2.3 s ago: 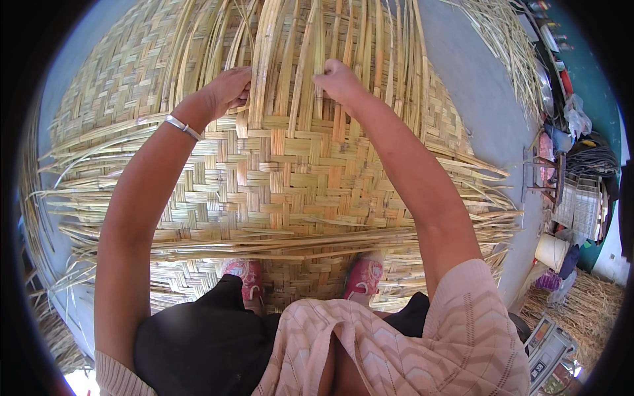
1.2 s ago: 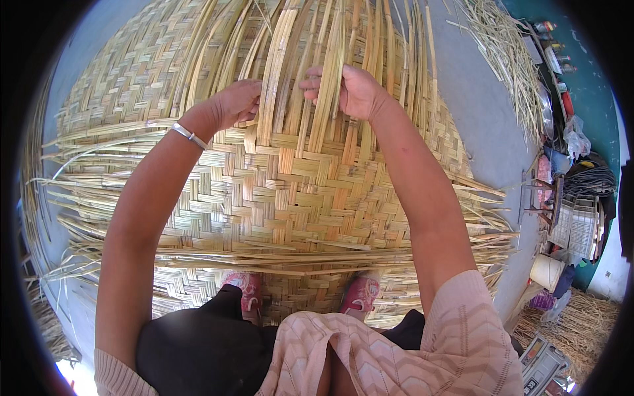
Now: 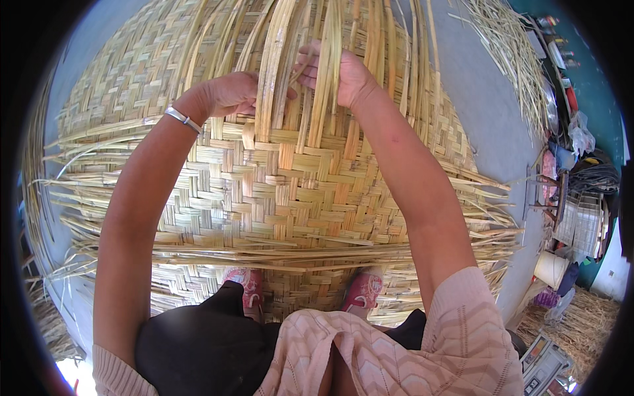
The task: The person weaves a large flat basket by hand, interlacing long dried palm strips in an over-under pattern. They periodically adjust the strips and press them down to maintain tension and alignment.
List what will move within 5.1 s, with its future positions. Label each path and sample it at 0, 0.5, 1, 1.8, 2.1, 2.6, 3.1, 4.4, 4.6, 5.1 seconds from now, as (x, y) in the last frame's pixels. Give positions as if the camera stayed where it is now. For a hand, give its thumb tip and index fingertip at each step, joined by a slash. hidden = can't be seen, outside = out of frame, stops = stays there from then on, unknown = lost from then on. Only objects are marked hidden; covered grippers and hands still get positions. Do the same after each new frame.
long dried palm strip: (295, 75) (351, 83) (381, 95) (333, 108) (335, 125) (339, 118) (339, 117) (337, 116) (336, 114) (337, 107)
left hand: (278, 96)/(289, 94) (271, 98)/(278, 98) (269, 96)/(276, 95) (265, 98)/(271, 95) (266, 97)/(274, 94) (265, 88)/(273, 85) (267, 93)/(275, 92) (258, 79)/(264, 75) (246, 109)/(244, 100) (259, 138)/(253, 114)
right hand: (316, 43)/(310, 51) (400, 68)/(397, 72) (538, 131)/(532, 131) (352, 102)/(364, 111) (347, 123)/(363, 133) (352, 113)/(363, 121) (357, 114)/(365, 118) (357, 112)/(369, 120) (353, 107)/(367, 112) (351, 103)/(365, 107)

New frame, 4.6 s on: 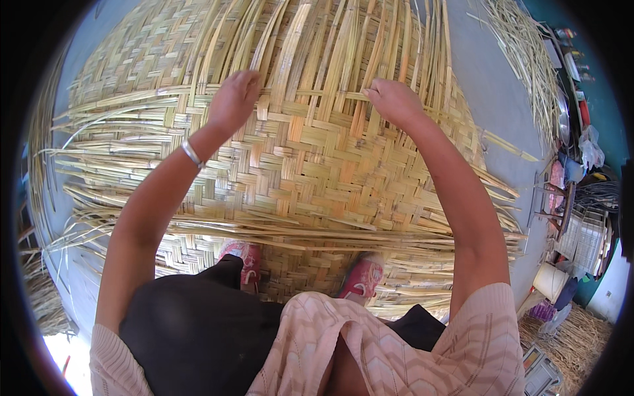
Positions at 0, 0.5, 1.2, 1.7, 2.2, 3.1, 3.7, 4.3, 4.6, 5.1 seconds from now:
long dried palm strip: (349, 96) (351, 89) (350, 96) (352, 101) (347, 99) (348, 103) (350, 99) (351, 100) (349, 104) (342, 109)
left hand: (260, 83)/(258, 75) (270, 114)/(266, 90) (269, 114)/(268, 93) (269, 114)/(269, 92) (274, 111)/(268, 87) (269, 113)/(267, 91) stops
right hand: (366, 90)/(380, 97) (365, 86)/(378, 91) (370, 95)/(377, 101) (368, 99)/(377, 104) (357, 102)/(375, 110) (363, 105)/(366, 108) (367, 98)/(367, 102) (366, 98)/(375, 103) (362, 104)/(371, 110) (347, 106)/(362, 112)

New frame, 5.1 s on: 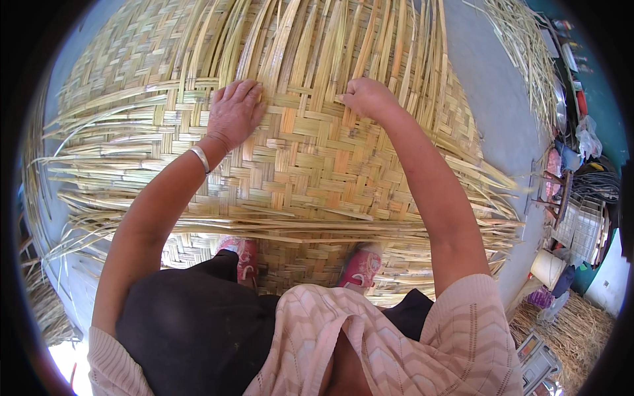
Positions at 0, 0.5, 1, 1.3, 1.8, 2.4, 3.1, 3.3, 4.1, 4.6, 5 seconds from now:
long dried palm strip: (335, 98) (338, 96) (328, 97) (336, 97) (331, 98) (325, 95) (370, 101) (389, 107) (400, 107) (388, 104) (393, 104)
left hand: (262, 104)/(259, 85) (257, 113)/(251, 86) (222, 102)/(211, 75) (219, 102)/(212, 80) (221, 102)/(210, 78) (217, 108)/(212, 94) (333, 90)/(345, 77) (357, 101)/(357, 93) (377, 103)/(355, 96) (371, 105)/(360, 98) (369, 102)/(361, 98)
right hand: (340, 95)/(355, 101) (354, 99)/(351, 94) (268, 88)/(263, 84) (272, 86)/(266, 87) (268, 94)/(263, 89) (409, 155)/(400, 140) (417, 123)/(407, 122) (435, 125)/(425, 124) (437, 116)/(430, 113) (416, 109)/(410, 108) (427, 111)/(421, 111)

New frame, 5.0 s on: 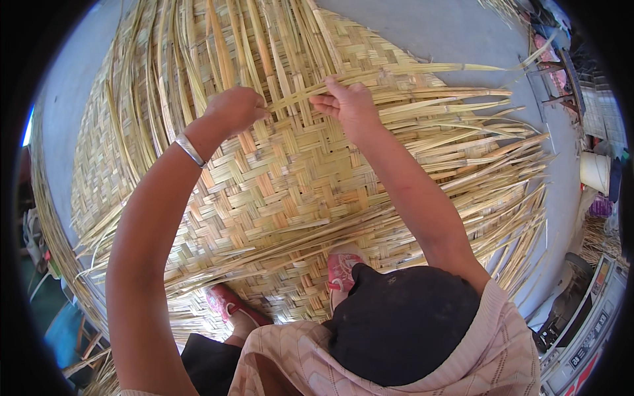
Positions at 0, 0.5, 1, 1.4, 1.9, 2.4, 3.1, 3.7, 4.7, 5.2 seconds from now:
long dried palm strip: (295, 97) (300, 100) (299, 86) (193, 87) (201, 91) (234, 82) (315, 92) (314, 105) (340, 99) (291, 65)
left hand: (264, 115)/(258, 115) (264, 118)/(260, 116) (262, 109)/(256, 112) (230, 105)/(226, 112) (228, 106)/(227, 112) (247, 114)/(244, 113) (248, 121)/(251, 116) (251, 123)/(249, 118) (313, 107)/(301, 107) (292, 93)/(285, 100)
right hand: (326, 81)/(324, 84) (333, 82)/(331, 83) (337, 65)/(336, 73) (252, 73)/(268, 77) (234, 77)/(247, 78) (230, 80)/(237, 73) (364, 78)/(361, 73) (368, 89)/(365, 85) (381, 87)/(376, 80) (329, 69)/(335, 62)

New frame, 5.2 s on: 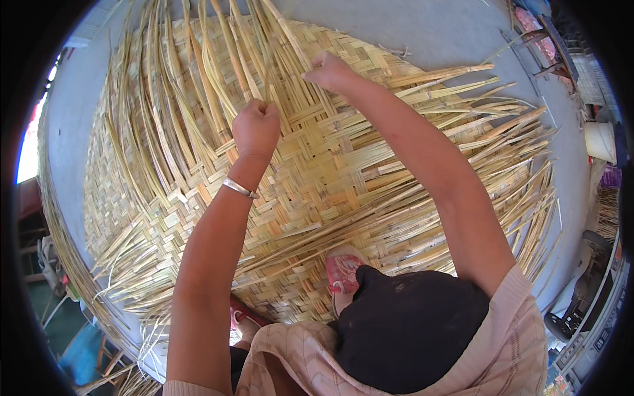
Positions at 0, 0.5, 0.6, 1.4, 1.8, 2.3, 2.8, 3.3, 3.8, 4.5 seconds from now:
long dried palm strip: (267, 79) (257, 73) (257, 73) (264, 61) (299, 76) (336, 96) (333, 97) (334, 95) (295, 120) (234, 148)
left hand: (271, 106)/(266, 114) (269, 104)/(265, 105) (268, 106)/(264, 107) (269, 97)/(271, 107) (272, 106)/(275, 113) (279, 122)/(280, 122) (279, 124)/(275, 111) (280, 148)/(270, 132) (259, 158)/(230, 143) (241, 169)/(224, 148)
right hand: (304, 77)/(310, 70) (297, 73)/(298, 70) (297, 57)/(291, 60) (278, 44)/(268, 56) (324, 43)/(324, 43) (353, 82)/(361, 87) (354, 86)/(359, 93) (353, 87)/(360, 100) (322, 125)/(320, 122) (257, 142)/(244, 140)

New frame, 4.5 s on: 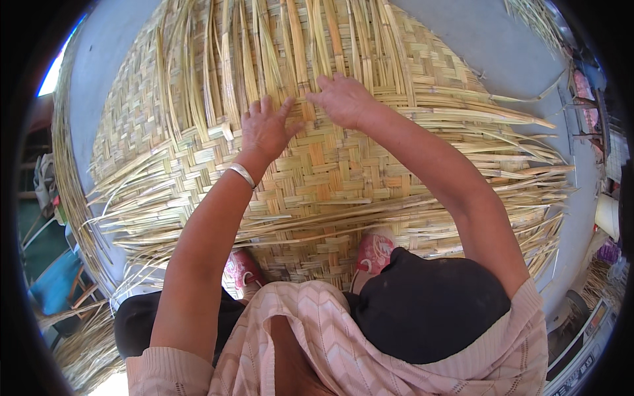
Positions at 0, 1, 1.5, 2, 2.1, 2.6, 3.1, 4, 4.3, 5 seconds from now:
dried palm strip: hidden hidden hidden hidden (281, 223) (290, 196) (293, 176) (308, 188) (348, 211) (348, 211)
left hand: (302, 124)/(289, 98) (233, 128)/(227, 113) (232, 121)/(227, 113) (213, 171)/(217, 144) (204, 202)/(207, 179) (221, 217)/(219, 219) (209, 194)/(198, 203) (233, 196)/(224, 207) (214, 190)/(220, 175) (263, 163)/(262, 160)
right hand: (328, 103)/(313, 96) (348, 137)/(332, 117) (349, 138)/(332, 117) (349, 191)/(341, 173) (350, 214)/(344, 198) (360, 192)/(368, 187) (366, 177)/(378, 176) (363, 208)/(365, 199) (435, 236)/(436, 233) (446, 320)/(454, 325)

